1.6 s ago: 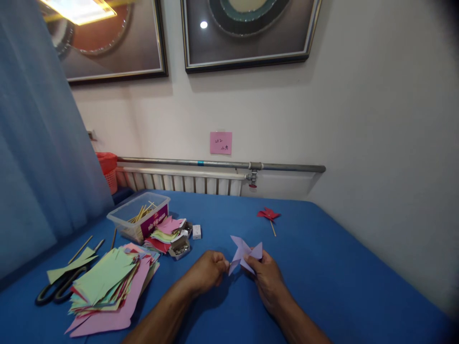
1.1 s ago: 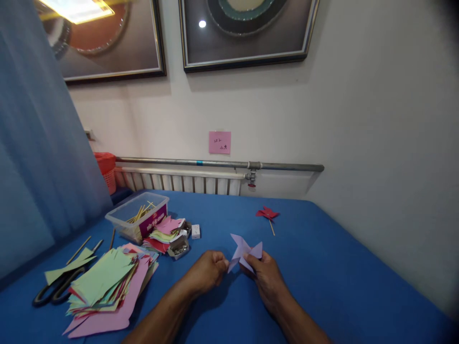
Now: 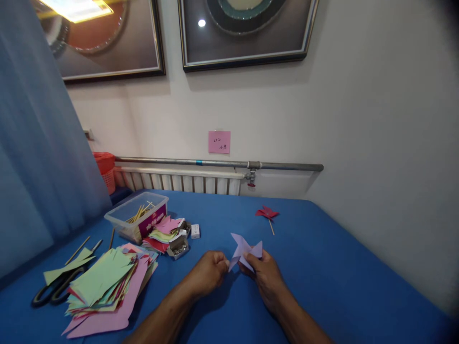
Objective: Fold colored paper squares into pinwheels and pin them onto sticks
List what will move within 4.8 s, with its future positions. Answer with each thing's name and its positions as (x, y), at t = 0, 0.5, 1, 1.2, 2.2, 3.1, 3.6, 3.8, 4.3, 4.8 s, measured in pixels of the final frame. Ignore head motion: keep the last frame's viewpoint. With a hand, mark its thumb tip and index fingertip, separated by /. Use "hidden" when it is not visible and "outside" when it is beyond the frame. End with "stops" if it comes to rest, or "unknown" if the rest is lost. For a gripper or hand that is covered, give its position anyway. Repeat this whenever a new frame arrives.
purple paper pinwheel on a stick: (245, 251) (245, 251) (245, 251) (246, 250) (241, 247) (227, 226) (226, 225) (226, 226) (243, 213) (248, 208)
left hand: (235, 259)/(225, 270) (233, 260)/(225, 271) (230, 262)/(226, 269) (229, 265)/(225, 268) (230, 271)/(225, 272) (230, 250)/(222, 258) (230, 248)/(221, 258) (230, 249)/(221, 259) (233, 250)/(225, 258) (236, 255)/(228, 262)
right hand: (241, 250)/(244, 248) (241, 250)/(245, 248) (242, 250)/(245, 248) (243, 249)/(246, 247) (246, 241)/(248, 249) (225, 270)/(225, 279) (226, 271)/(227, 278) (227, 271)/(227, 278) (249, 247)/(248, 251) (257, 230)/(255, 232)

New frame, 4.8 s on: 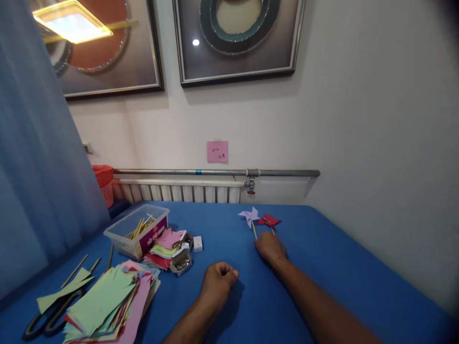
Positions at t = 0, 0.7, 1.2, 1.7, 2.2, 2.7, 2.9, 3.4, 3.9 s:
left hand: (242, 268)/(233, 276) (240, 269)/(234, 277) (241, 269)/(233, 278) (241, 269)/(233, 277) (232, 274)/(233, 281) (219, 260)/(218, 269) (220, 256)/(218, 271) (216, 275)/(214, 290) (110, 308)/(109, 298)
right hand: (260, 240)/(258, 242) (257, 238)/(260, 241) (258, 240)/(260, 242) (263, 241)/(264, 244) (264, 252)/(264, 254) (207, 333)/outside (213, 312)/(227, 336) (220, 305)/(231, 332) (218, 305)/(234, 332)

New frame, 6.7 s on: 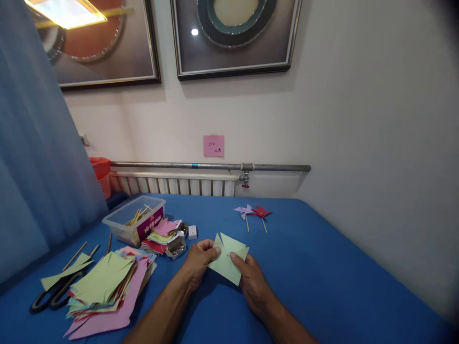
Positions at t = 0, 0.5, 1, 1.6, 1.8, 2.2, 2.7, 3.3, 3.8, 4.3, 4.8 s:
left hand: (224, 247)/(218, 250) (220, 243)/(215, 244) (219, 249)/(224, 254) (221, 251)/(223, 258) (221, 252)/(223, 258) (223, 254)/(225, 258) (228, 253)/(221, 258) (227, 253)/(220, 259) (228, 256)/(219, 258) (227, 259)/(220, 260) (229, 262)/(222, 263)

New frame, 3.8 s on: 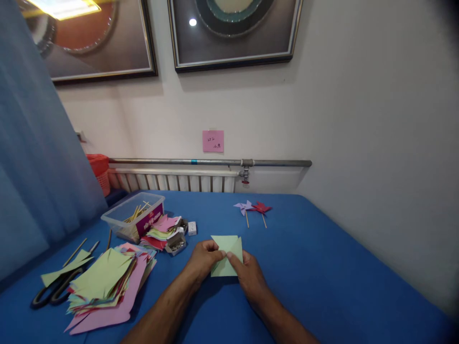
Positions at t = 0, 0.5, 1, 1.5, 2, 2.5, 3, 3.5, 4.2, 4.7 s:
right hand: (226, 250)/(223, 252) (232, 242)/(236, 246) (235, 239)/(237, 248) (238, 243)/(236, 250) (239, 238)/(238, 246) (236, 239)/(236, 246) (243, 234)/(236, 248) (226, 249)/(229, 243) (226, 250)/(230, 250) (226, 251)/(231, 247)

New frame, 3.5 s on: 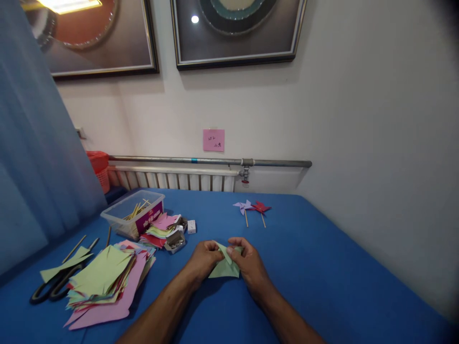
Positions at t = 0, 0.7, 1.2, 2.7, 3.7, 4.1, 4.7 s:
light green paper square: (225, 261) (225, 258) (226, 258) (226, 258) (219, 252) stops
left hand: (227, 255)/(223, 255) (223, 254)/(222, 253) (227, 253)/(223, 253) (227, 251)/(222, 252) (221, 245)/(213, 248) stops
right hand: (226, 247)/(228, 242) (226, 248)/(229, 248) (225, 250)/(230, 246) (225, 251)/(231, 246) (227, 249)/(224, 258) (227, 248)/(224, 243) (226, 249)/(225, 253)

